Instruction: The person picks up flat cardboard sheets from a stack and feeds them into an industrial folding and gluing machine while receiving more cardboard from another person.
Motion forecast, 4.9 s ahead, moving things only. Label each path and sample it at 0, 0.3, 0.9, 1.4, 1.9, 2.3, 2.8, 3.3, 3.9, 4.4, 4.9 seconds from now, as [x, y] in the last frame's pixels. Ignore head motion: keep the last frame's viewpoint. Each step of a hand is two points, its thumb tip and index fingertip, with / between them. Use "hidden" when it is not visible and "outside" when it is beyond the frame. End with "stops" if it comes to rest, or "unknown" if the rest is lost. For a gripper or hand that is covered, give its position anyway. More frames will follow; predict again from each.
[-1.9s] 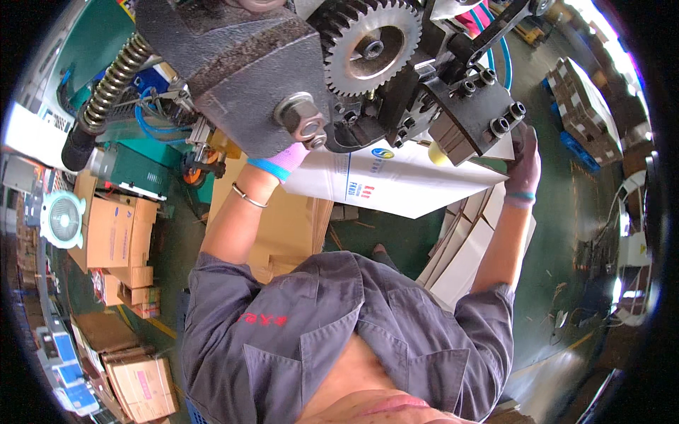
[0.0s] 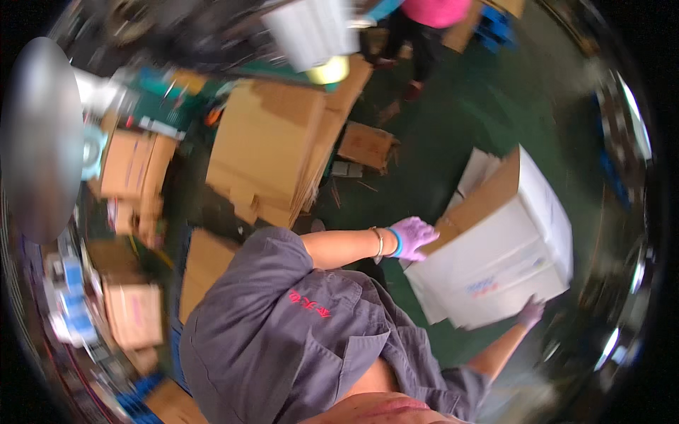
white printed cardboard carton: [499, 252] [509, 223] stops
white and brown cardboard carton sheet: [265, 143] [265, 143] [229, 149] [230, 147] [260, 151] [243, 161] [206, 191] [241, 172] [252, 85] [388, 120] [301, 107]
left hand: [423, 256]/[435, 234] [314, 217]/[308, 208] [221, 171]/[213, 173] [228, 175]/[220, 174] [248, 188]/[232, 180] [259, 230]/[260, 233] [220, 222]/[208, 213] [275, 136]/[276, 138] [274, 134]/[268, 96] [238, 96]/[236, 80] [257, 88]/[258, 67]
right hand: [547, 281]/[557, 285] [402, 230]/[401, 224] [313, 187]/[328, 191] [319, 216]/[321, 219] [323, 194]/[331, 190] [320, 217]/[314, 204] [334, 213]/[326, 193] [365, 191]/[367, 172] [431, 153]/[429, 149] [456, 15]/[448, 13] [490, 74]/[482, 58]

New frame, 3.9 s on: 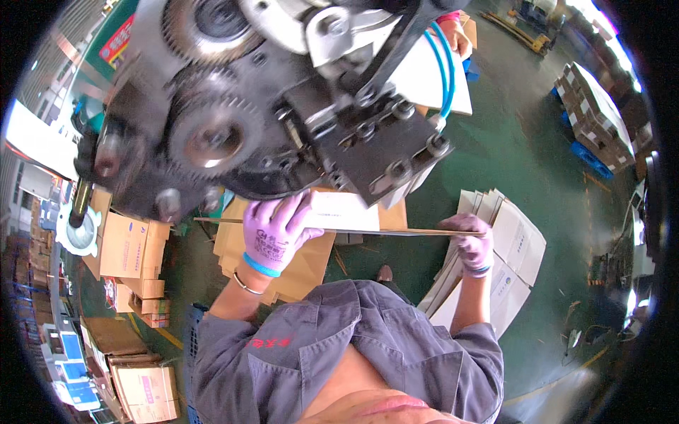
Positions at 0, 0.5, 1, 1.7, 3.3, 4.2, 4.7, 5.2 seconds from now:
white and brown cardboard carton sheet: [345, 220] [413, 224] [368, 219] [359, 211] [444, 257] [459, 203] [415, 271] [315, 274]
left hand: [315, 230]/[310, 196] [268, 189]/[263, 169] [288, 180]/[285, 157] [288, 164]/[287, 148] [467, 246]/[464, 229] [485, 148]/[470, 132] [378, 287]/[384, 275] [274, 310]/[260, 309]
right hand: [456, 235]/[452, 230] [471, 105]/[460, 97] [502, 164]/[493, 144] [472, 192]/[475, 162] [472, 320]/[470, 318] [506, 196]/[507, 182] [570, 240]/[576, 222] [360, 211]/[359, 227]

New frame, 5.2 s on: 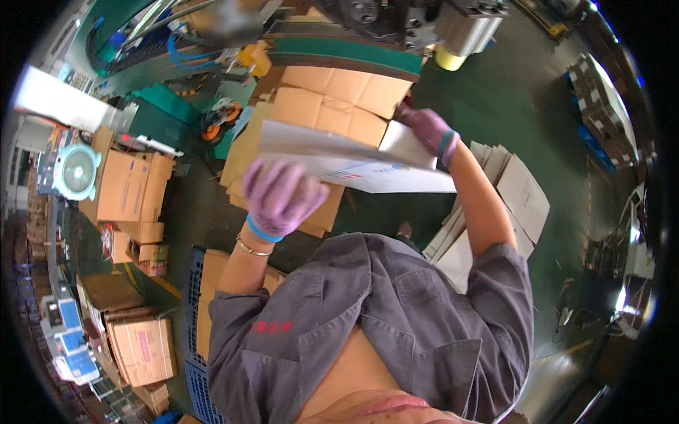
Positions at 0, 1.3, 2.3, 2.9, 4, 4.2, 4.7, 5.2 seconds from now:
white and brown cardboard carton sheet: [355, 164] [416, 49] [419, 133] [406, 123] [407, 111] [400, 101] [514, 224] [522, 224]
white and brown cardboard carton sheet: [297, 132] [297, 132] [297, 132] [297, 132] [297, 132] [297, 132] [297, 132] [318, 143]
left hand: [319, 186]/[308, 176] [329, 83]/[321, 68] [343, 66]/[342, 46] [346, 56]/[344, 37] [306, 108]/[293, 97] [312, 107]/[306, 101] [475, 223]/[474, 207] [348, 214]/[334, 212]
right hand: [399, 110]/[395, 130] [500, 41]/[488, 35] [525, 74]/[514, 65] [515, 93]/[510, 77] [545, 153]/[541, 143] [496, 147]/[495, 140] [564, 262]/[571, 265] [454, 267]/[447, 264]

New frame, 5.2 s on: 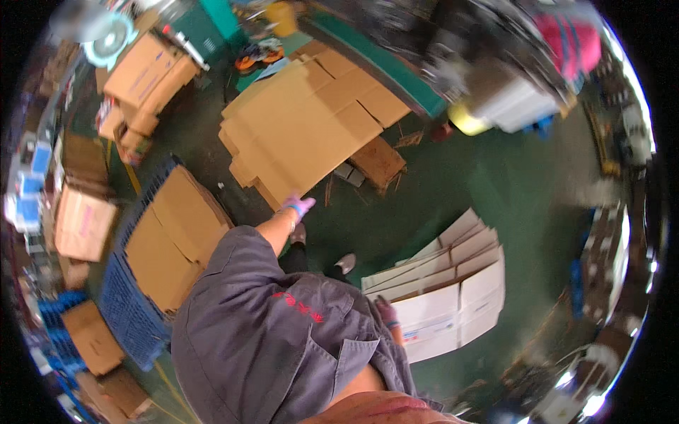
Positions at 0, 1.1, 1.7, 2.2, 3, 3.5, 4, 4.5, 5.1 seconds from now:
white and brown cardboard carton sheet: [302, 127] [229, 83] [319, 115] [491, 138] [446, 171] [402, 118] [388, 106] [388, 107] [425, 140]
left hand: [308, 205]/[297, 196] [243, 154]/[243, 129] [309, 114]/[310, 86] [338, 105]/[339, 81] [340, 66]/[348, 53] [370, 66]/[380, 49] [354, 53]/[364, 22] [354, 53]/[367, 30] [327, 97]/[323, 78]
right hand: [379, 308]/[375, 301] [352, 187]/[354, 168] [387, 211]/[390, 197] [514, 229]/[491, 208] [548, 144]/[543, 133] [550, 201]/[547, 182] [526, 190]/[540, 172] [523, 184]/[524, 170] [559, 240]/[557, 224]

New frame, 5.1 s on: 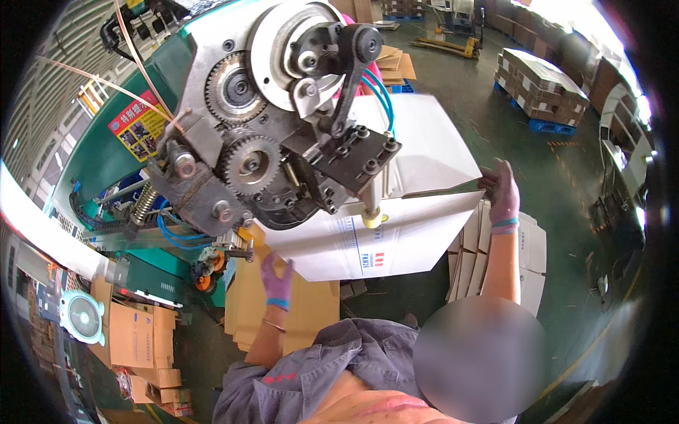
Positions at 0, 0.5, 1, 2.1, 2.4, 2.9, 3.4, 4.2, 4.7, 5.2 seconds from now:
white and brown cardboard carton sheet: [371, 235] [446, 223] [508, 233] [446, 172] [454, 248] [330, 340] [338, 284] [399, 171] [376, 232] [354, 240]
left hand: [293, 261]/[278, 251] [356, 253]/[350, 249] [496, 238]/[490, 225] [431, 171]/[411, 159] [393, 275]/[399, 261] [307, 343]/[313, 330] [310, 280]/[309, 253] [286, 241]/[271, 220] [287, 224]/[279, 203] [285, 221]/[278, 204]
right hand: [499, 165]/[489, 160] [531, 231]/[524, 224] [527, 307]/[521, 303] [427, 258]/[433, 235] [520, 216]/[533, 204] [371, 287]/[370, 287] [432, 274]/[427, 250] [454, 123]/[428, 135] [455, 158]/[445, 153] [453, 166]/[448, 152]

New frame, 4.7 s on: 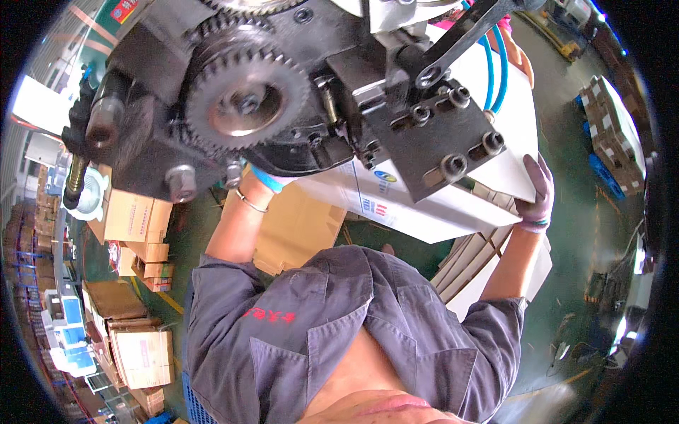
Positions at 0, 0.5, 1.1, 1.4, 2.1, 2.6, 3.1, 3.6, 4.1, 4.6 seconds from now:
white and brown cardboard carton sheet: [408, 201] [383, 191] [371, 189] [370, 189] [478, 228] [507, 285] [491, 286] stops
white and brown cardboard carton sheet: [297, 228] [297, 228] [297, 228] [297, 228] [297, 228] [297, 228] [289, 204] [269, 208] [229, 228] [273, 250]
left hand: [309, 144]/[306, 117] [308, 137]/[306, 115] [310, 134]/[310, 119] [321, 150]/[312, 132] [372, 215]/[360, 199] [434, 290]/[441, 268] [322, 269]/[314, 277] [318, 272]/[319, 276] [270, 281]/[265, 266] [290, 215]/[282, 195]
right hand: [529, 162]/[521, 148] [521, 167]/[524, 149] [506, 175]/[515, 154] [521, 183]/[533, 165] [536, 271]/[540, 270] [500, 323]/[503, 316] [445, 309]/[444, 305] [391, 284]/[394, 274] [367, 239]/[359, 228] [390, 265]/[388, 245]

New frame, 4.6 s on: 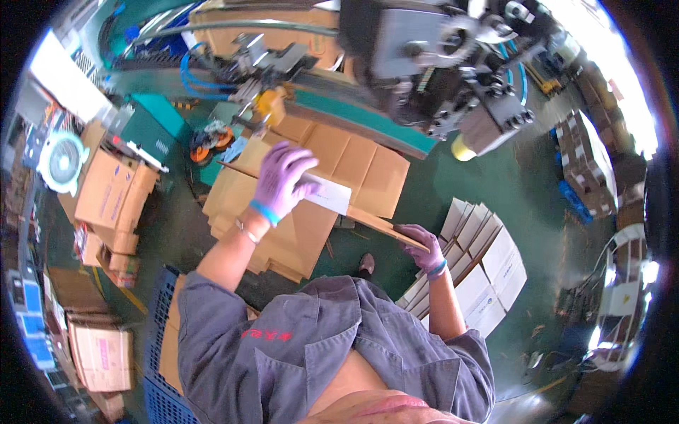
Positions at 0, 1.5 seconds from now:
white and brown cardboard carton sheet: [334, 199] [425, 172]
left hand: [318, 187]/[313, 167] [345, 127]/[343, 102]
right hand: [403, 247]/[399, 231] [528, 162]/[517, 149]

